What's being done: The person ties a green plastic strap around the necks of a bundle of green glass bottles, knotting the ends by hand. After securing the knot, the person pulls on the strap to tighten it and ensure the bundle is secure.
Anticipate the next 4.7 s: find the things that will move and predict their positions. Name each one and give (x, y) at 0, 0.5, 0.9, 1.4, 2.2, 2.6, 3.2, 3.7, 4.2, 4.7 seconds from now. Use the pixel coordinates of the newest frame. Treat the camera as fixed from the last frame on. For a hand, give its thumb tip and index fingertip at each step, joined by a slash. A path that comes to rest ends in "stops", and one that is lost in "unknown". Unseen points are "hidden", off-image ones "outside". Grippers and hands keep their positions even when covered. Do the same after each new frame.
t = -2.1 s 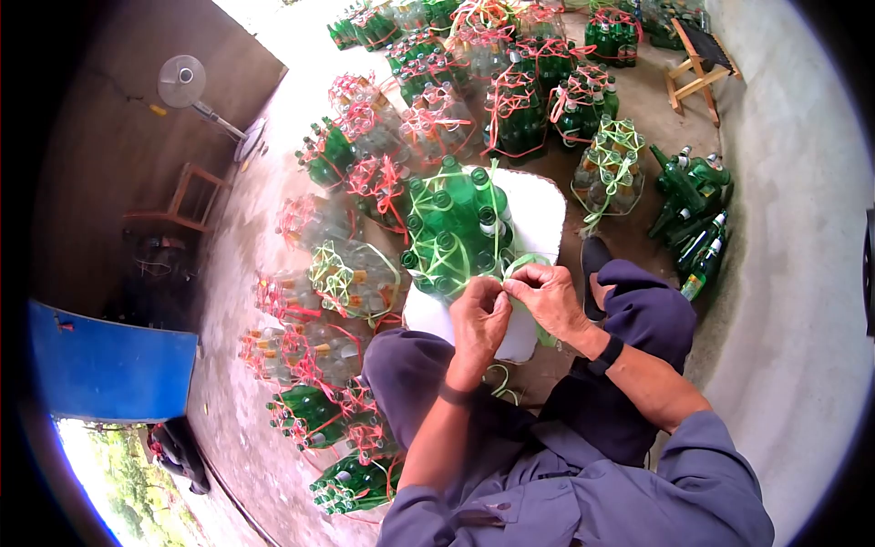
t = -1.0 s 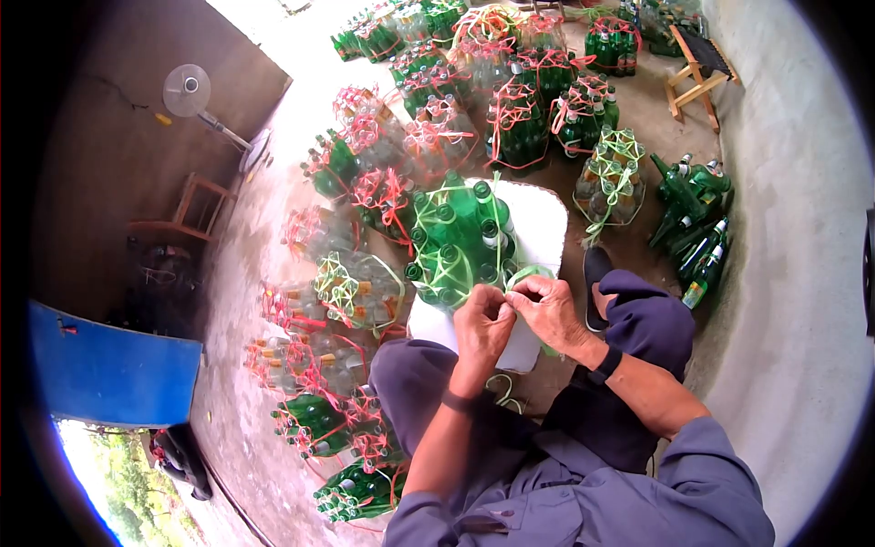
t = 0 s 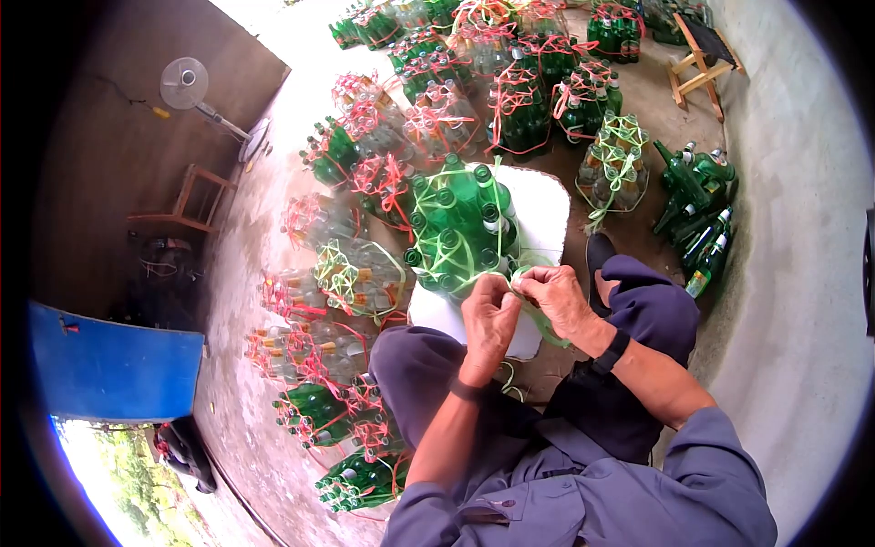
green plastic strap: (517, 275) (512, 271) (506, 275) (513, 275) (514, 276) (514, 276) (514, 274) (510, 278) (521, 298) (516, 296)

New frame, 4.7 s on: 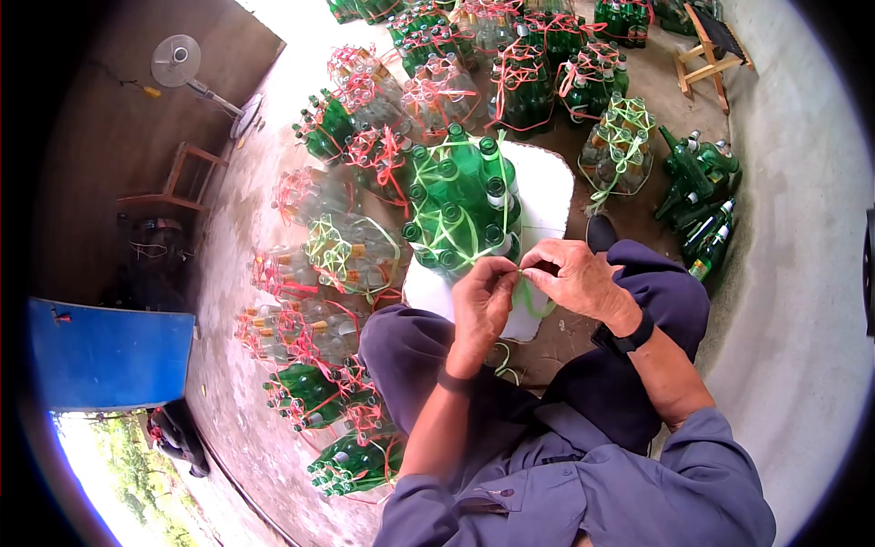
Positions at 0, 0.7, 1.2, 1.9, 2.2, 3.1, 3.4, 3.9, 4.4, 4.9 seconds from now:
left hand: (512, 272)/(515, 267) (501, 268)/(498, 259) (514, 278)/(516, 268) (515, 275)/(509, 271) (512, 275)/(509, 269) (512, 277)/(511, 267) (508, 275)/(508, 271) (500, 268)/(502, 265) stops

